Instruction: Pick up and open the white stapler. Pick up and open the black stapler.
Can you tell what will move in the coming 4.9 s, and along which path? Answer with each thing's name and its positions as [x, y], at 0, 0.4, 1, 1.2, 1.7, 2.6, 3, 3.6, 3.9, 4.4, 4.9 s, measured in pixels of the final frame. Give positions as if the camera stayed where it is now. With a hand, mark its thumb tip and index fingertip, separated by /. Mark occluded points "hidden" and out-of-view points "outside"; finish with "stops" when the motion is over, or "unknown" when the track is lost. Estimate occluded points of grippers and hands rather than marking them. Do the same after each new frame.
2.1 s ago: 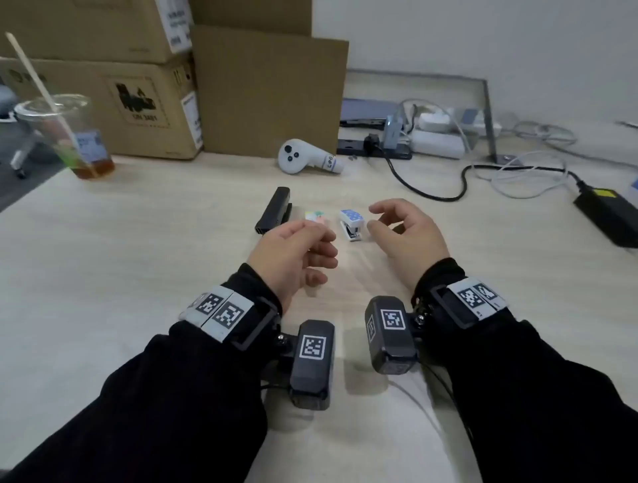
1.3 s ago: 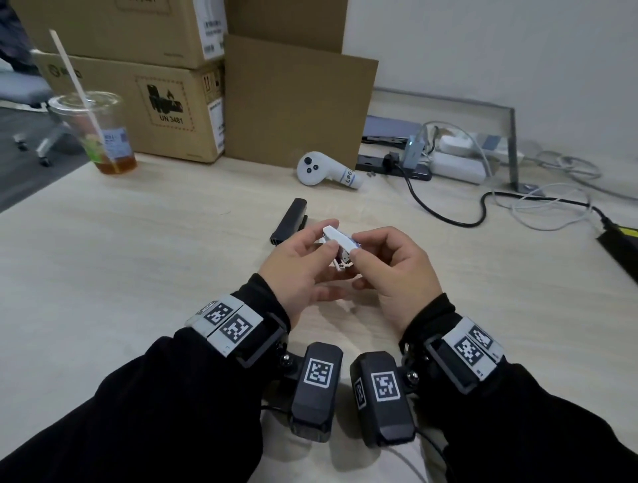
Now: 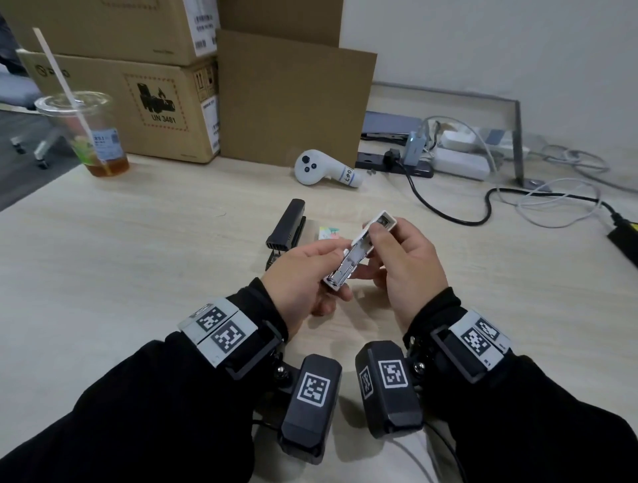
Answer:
small white stapler: [359, 251] [379, 249] [388, 235] stops
black stapler: [286, 229] [286, 229] [286, 229] [286, 229] [276, 237] [315, 232] [331, 238] [265, 212] [259, 230] [273, 242] [274, 243]
small colorful staple box: [329, 233] [329, 233] [329, 233] [329, 233] [329, 233] [329, 233] [329, 233] [329, 233] [329, 233] [329, 233] [320, 251]
left hand: [341, 250]/[357, 244] [340, 257]/[360, 255] [341, 251]/[353, 259] [292, 214]/[308, 220] [249, 219]/[261, 210] [290, 242]/[297, 265] [296, 237]/[321, 255] [263, 220]/[272, 238] [267, 228]/[249, 251] [274, 246]/[267, 258] [282, 243]/[269, 254]
right hand: [372, 224]/[364, 238] [384, 222]/[391, 219] [396, 213]/[392, 202] [352, 221]/[343, 224] [271, 244]/[272, 230] [387, 175]/[346, 187] [429, 173]/[372, 194] [321, 215]/[313, 228] [316, 223]/[311, 238] [314, 230]/[315, 249] [319, 255]/[312, 229]

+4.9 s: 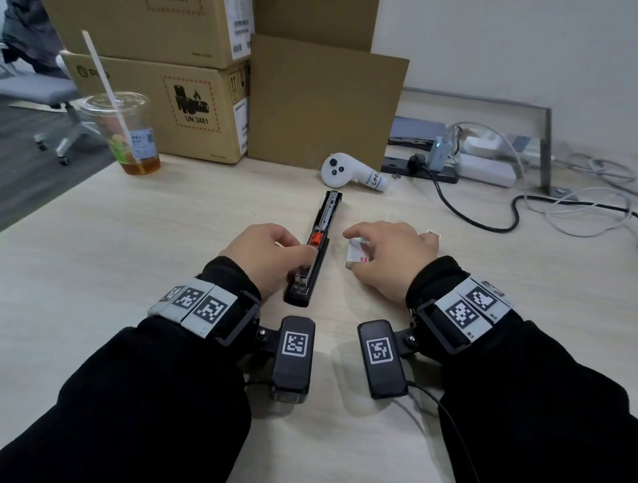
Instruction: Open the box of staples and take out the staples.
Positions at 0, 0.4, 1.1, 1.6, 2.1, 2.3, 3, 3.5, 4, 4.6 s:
small colorful staple box: [357, 253] [354, 254] [338, 235] [337, 233] stops
left hand: [318, 244]/[303, 254] [330, 225]/[329, 229] [333, 227]/[326, 217] [328, 224]/[311, 219] [325, 227]/[327, 216] [323, 225]/[323, 215] [325, 226]/[325, 216] stops
right hand: [351, 258]/[343, 231] [347, 274]/[358, 216] [338, 268]/[348, 230] [360, 247]/[358, 230] [364, 244]/[364, 231] [363, 249]/[360, 250] [352, 248]/[352, 216] [365, 235]/[358, 236] [374, 240]/[369, 238] [375, 238]/[366, 237]

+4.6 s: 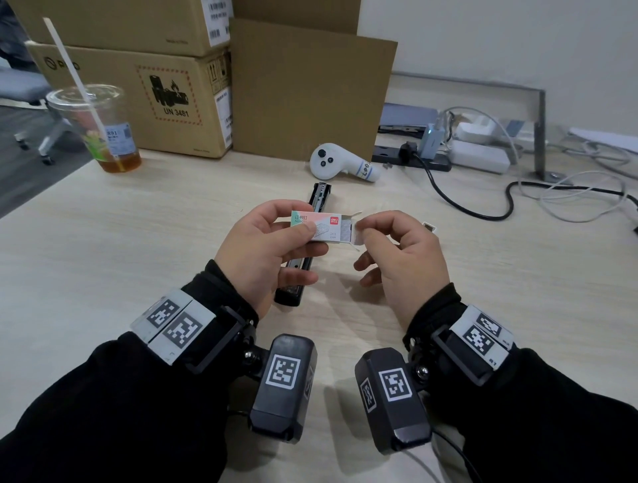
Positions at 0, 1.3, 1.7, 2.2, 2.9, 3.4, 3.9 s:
small colorful staple box: [319, 227] [323, 230] [322, 229] [324, 230] [311, 221] [329, 234] [332, 237]
silver staple strip: hidden [357, 231] [355, 230] [358, 233] [360, 260] [362, 279] [362, 279]
left hand: [314, 223]/[316, 210] [321, 228]/[319, 211] [319, 227]/[318, 211] [318, 227]/[319, 211] [309, 219]/[306, 207] [325, 231]/[325, 217] [328, 233]/[328, 220]
right hand: [365, 232]/[356, 231] [351, 232]/[351, 239] [347, 232]/[346, 241] [347, 239]/[352, 243] [348, 277]/[352, 265] [356, 246]/[359, 228] [366, 238]/[369, 236]

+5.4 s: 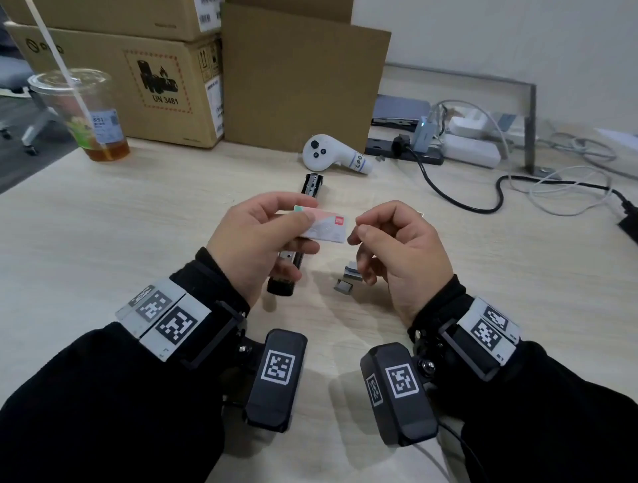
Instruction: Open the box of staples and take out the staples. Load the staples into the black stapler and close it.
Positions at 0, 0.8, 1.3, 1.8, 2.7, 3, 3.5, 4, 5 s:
black stapler: [295, 244] [295, 244] [310, 234] [340, 230] [350, 232] [351, 232] [349, 234] [353, 234] [345, 229]
small colorful staple box: [321, 225] [252, 239] stops
silver staple strip: [353, 269] [353, 269] [359, 273] [376, 262] [361, 224] [349, 230] [346, 236] [347, 240] [333, 246]
left hand: [307, 212]/[314, 204] [250, 217]/[250, 217] [325, 245]/[293, 240] [312, 226]/[299, 234] [354, 266]/[353, 228] [357, 254]/[351, 227] [358, 256]/[352, 228] [360, 257]/[353, 226] [319, 199]/[349, 223]
right hand: [360, 229]/[360, 226] [358, 252]/[355, 258] [355, 269]/[361, 270] [370, 255]/[358, 243] [359, 225]/[363, 216] [350, 229]/[351, 218] [350, 232]/[349, 224] [350, 229]/[351, 223] [380, 217]/[371, 226]

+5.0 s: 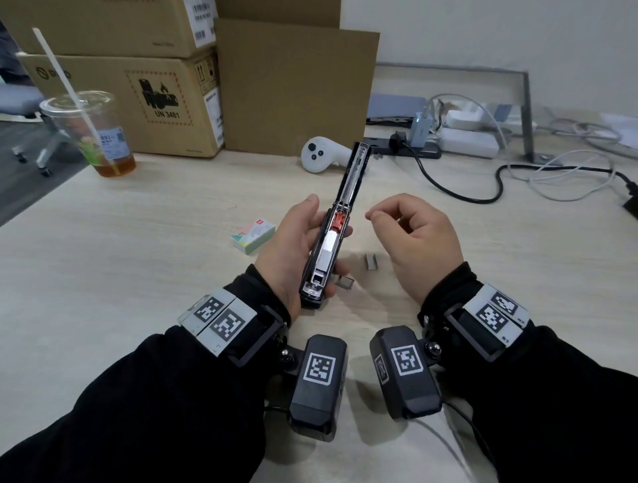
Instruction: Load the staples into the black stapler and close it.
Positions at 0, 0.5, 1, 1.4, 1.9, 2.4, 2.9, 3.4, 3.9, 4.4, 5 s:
black stapler: [336, 223] [321, 218] [321, 220] [323, 220] [325, 221] [329, 218] [333, 223] [345, 229] stops
silver staple strip: [330, 242] [316, 239] [316, 240] [319, 240] [320, 241] [323, 241] [327, 242] [334, 250] [336, 251] [335, 256] [333, 256]
silver staple strip: [345, 282] [345, 282] [348, 271] [351, 263] [355, 252] [354, 240] [353, 235] [350, 233] [356, 223] [348, 232] [350, 228]
left hand: [315, 199]/[346, 220] [297, 192]/[331, 216] [298, 192]/[332, 218] [300, 192]/[332, 217] [309, 195]/[338, 221] [335, 221]/[330, 218] [331, 203]/[346, 229] [330, 207]/[352, 231] [334, 207]/[351, 230] [340, 208]/[357, 237] [332, 208]/[350, 234]
right hand: [376, 212]/[367, 221] [336, 290]/[339, 281] [336, 276]/[336, 276] [337, 278]/[348, 277] [347, 253]/[343, 248] [355, 242]/[350, 222] [359, 237]/[356, 226] [360, 227]/[359, 223] [368, 212]/[359, 198] [356, 223]/[346, 219] [362, 221]/[355, 228]

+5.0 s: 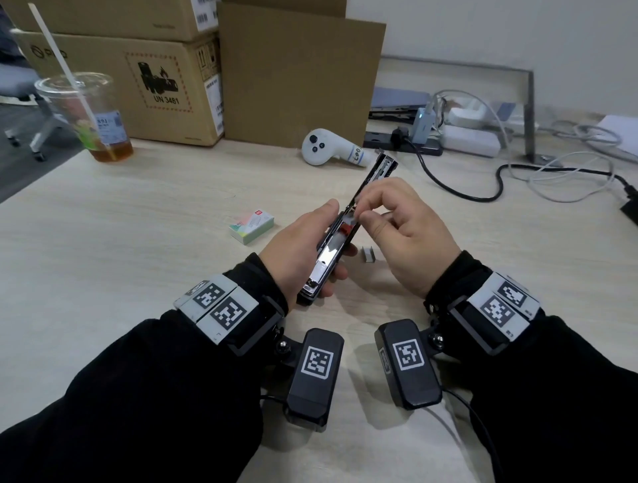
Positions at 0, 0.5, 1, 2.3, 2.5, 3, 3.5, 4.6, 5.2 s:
black stapler: [346, 227] [345, 227] [347, 227] [331, 217] [323, 213] [323, 210] [326, 212] [334, 216] [337, 218]
silver staple strip: [332, 249] [332, 248] [333, 249] [319, 247] [314, 243] [315, 241] [317, 242] [322, 246] [324, 246]
silver staple strip: [350, 220] [348, 222] [349, 224] [325, 231] [319, 227] [319, 225] [321, 227] [327, 232] [330, 232]
silver staple strip: [368, 255] [368, 255] [368, 255] hidden hidden [359, 267] hidden [369, 256] [369, 256]
left hand: [333, 200]/[350, 227] [333, 199]/[354, 226] [336, 200]/[354, 225] [311, 184]/[341, 215] [303, 180]/[335, 213] [299, 179]/[335, 210] [302, 181]/[336, 213] [312, 183]/[341, 215] [316, 185]/[344, 215]
right hand: [363, 214]/[355, 221] [359, 212]/[352, 212] [357, 214]/[349, 214] [371, 254]/[350, 243] [358, 269]/[343, 264] [357, 278]/[339, 272] [344, 265]/[348, 267] [390, 245]/[398, 258] [360, 243]/[373, 247]

